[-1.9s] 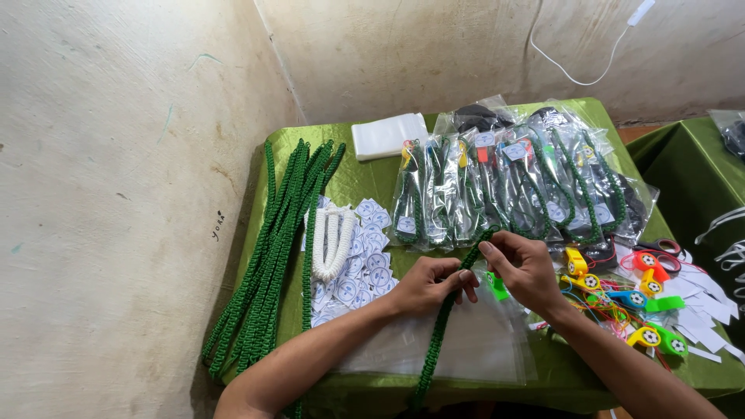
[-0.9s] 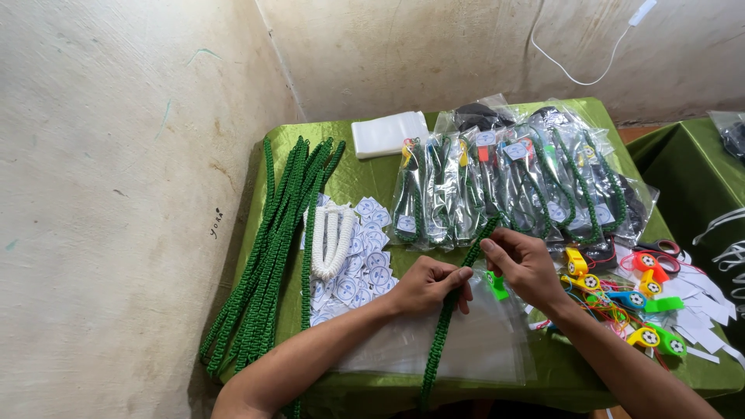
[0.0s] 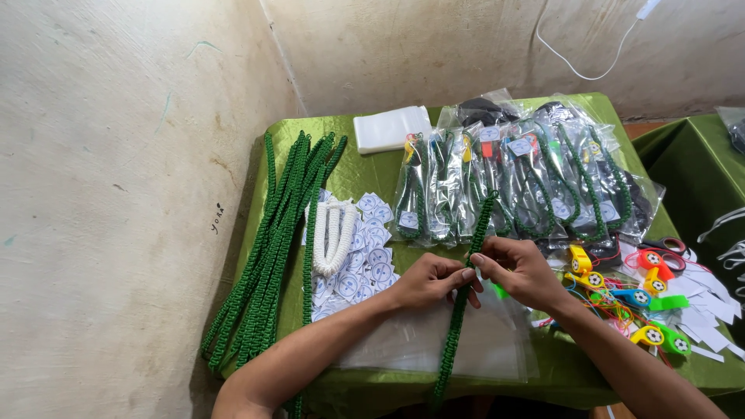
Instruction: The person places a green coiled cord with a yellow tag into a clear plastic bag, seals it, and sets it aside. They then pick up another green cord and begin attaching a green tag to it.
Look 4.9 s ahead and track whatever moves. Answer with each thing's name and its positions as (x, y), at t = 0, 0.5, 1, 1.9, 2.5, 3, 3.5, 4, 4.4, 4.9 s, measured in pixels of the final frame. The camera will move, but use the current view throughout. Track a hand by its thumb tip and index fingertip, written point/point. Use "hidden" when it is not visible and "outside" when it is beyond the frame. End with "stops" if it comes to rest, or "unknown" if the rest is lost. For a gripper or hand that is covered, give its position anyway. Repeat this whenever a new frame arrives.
green braided cord: (462, 298) (465, 298) (464, 299) (466, 297) (465, 295) (466, 293) (467, 298) (466, 297) (467, 294) (472, 280)
left hand: (479, 272)/(475, 293) (483, 287)/(482, 288) (480, 281)/(478, 290) (483, 286)/(482, 287) (480, 282)/(480, 287) (480, 276)/(479, 287) (482, 287)/(482, 281) (480, 283)/(480, 284) (482, 283)/(480, 286) (482, 288)/(477, 286)
right hand: (474, 257)/(478, 269) (480, 249)/(483, 267) (478, 250)/(481, 268) (484, 245)/(487, 268) (483, 248)/(484, 264) (484, 249)/(483, 261) (488, 243)/(487, 258) (479, 254)/(480, 266) (486, 244)/(487, 260) (481, 251)/(481, 267)

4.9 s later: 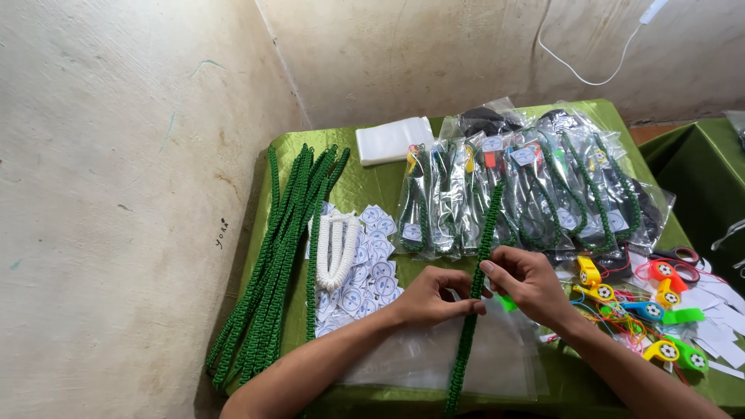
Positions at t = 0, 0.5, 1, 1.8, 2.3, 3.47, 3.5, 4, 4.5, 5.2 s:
green braided cord: (476, 294) (474, 295) (475, 294) (480, 292) (478, 290) (482, 279) (482, 279) (480, 284) stops
right hand: (485, 265)/(486, 281) (482, 268)/(480, 280) (490, 259)/(488, 271) (494, 256)/(491, 267) (482, 271)/(491, 281) (482, 268)/(498, 283) (482, 269)/(499, 283) (482, 269)/(487, 280) (483, 271)/(488, 274) (486, 265)/(488, 270)

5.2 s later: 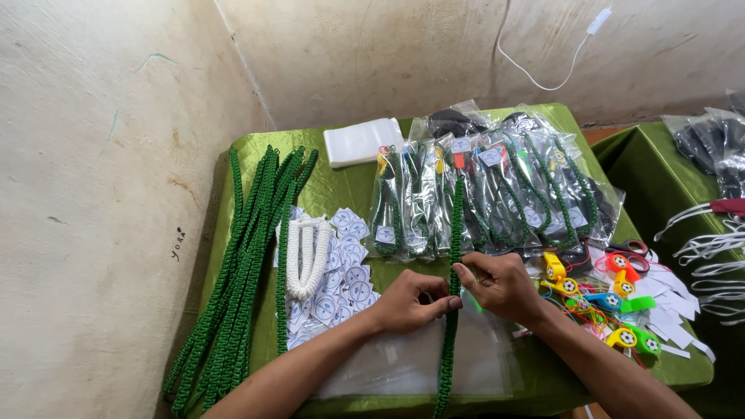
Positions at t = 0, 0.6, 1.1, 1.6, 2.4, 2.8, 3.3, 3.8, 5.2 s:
left hand: (462, 298)/(446, 309) (461, 301)/(450, 313) (461, 317)/(448, 311) (462, 324)/(448, 311) (461, 318)/(451, 314) (459, 300)/(451, 310) (462, 314)/(452, 308) (464, 322)/(451, 316) (465, 314)/(446, 313)
right hand: (459, 267)/(461, 271) (462, 259)/(461, 271) (462, 257)/(461, 271) (462, 256)/(461, 272) (466, 250)/(469, 275) (459, 263)/(467, 287) (465, 255)/(468, 279) (460, 258)/(462, 282) (455, 264)/(457, 286)

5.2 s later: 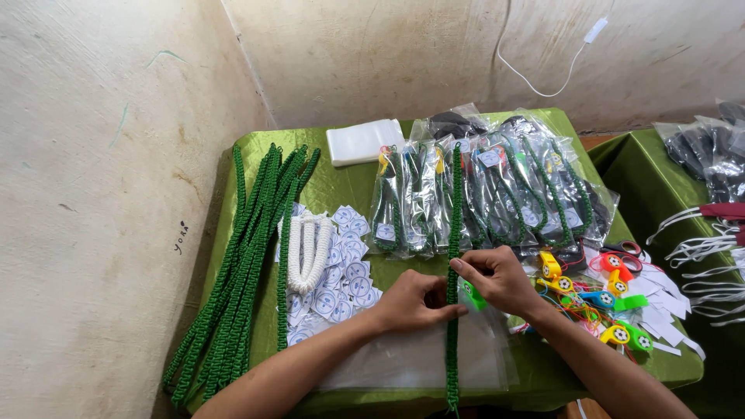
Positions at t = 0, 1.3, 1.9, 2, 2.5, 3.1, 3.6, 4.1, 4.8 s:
green braided cord: (453, 276) (459, 268) (458, 255) (459, 251) (455, 240) (458, 237) (452, 240) (462, 235) (462, 234)
left hand: (464, 310)/(444, 309) (461, 327)/(454, 305) (463, 302)/(456, 304) (462, 314)/(455, 305) (458, 295)/(453, 303) (459, 293)/(448, 316) (460, 303)/(446, 308) (459, 336)/(449, 317) (461, 338)/(450, 318)
right hand: (454, 261)/(456, 282) (466, 247)/(467, 271) (456, 263)/(465, 283) (458, 259)/(467, 281) (453, 261)/(456, 277) (458, 255)/(458, 272) (450, 264)/(452, 278) (461, 249)/(458, 266) (463, 248)/(459, 262)

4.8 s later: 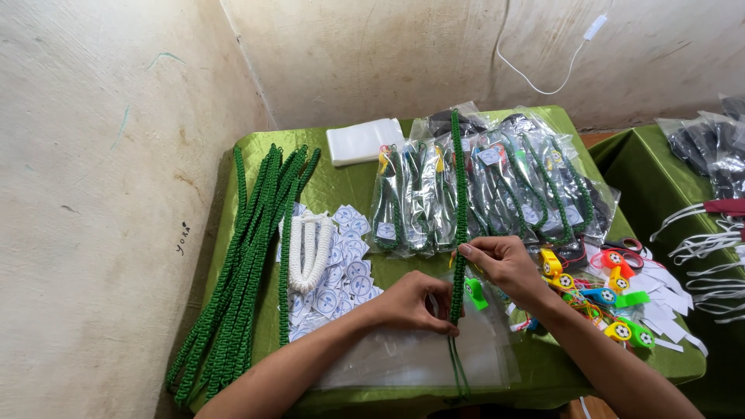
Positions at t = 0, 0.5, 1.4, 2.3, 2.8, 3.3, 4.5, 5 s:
left hand: (461, 336)/(451, 317) (465, 327)/(450, 318) (463, 304)/(460, 322) (462, 311)/(446, 319) (458, 299)/(459, 322) (462, 308)/(455, 306) (465, 313)/(448, 316) (465, 324)/(454, 314)
right hand: (463, 247)/(458, 261) (465, 242)/(458, 258) (454, 259)/(449, 253) (450, 272)/(451, 260) (457, 253)/(471, 262) (460, 247)/(467, 270) (457, 249)/(463, 269) (455, 253)/(463, 272)

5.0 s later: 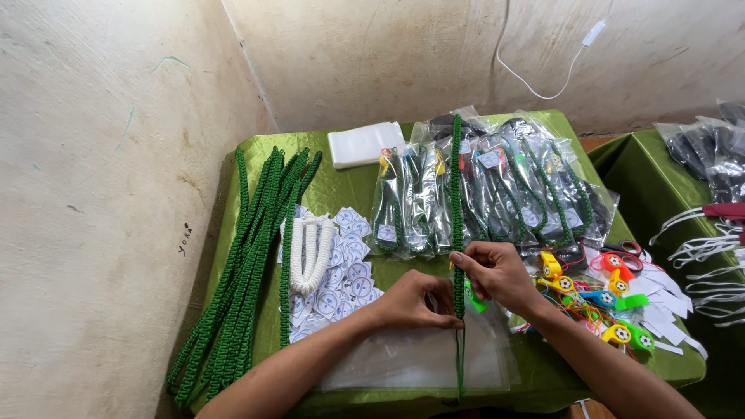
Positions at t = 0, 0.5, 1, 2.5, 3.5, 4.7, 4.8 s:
green braided cord: (456, 233) (453, 234) (452, 236) (453, 245) (453, 250) (454, 263) (454, 264)
left hand: (464, 326)/(454, 316) (462, 308)/(452, 308) (466, 300)/(454, 309) (462, 310)/(451, 316) (461, 305)/(448, 309) stops

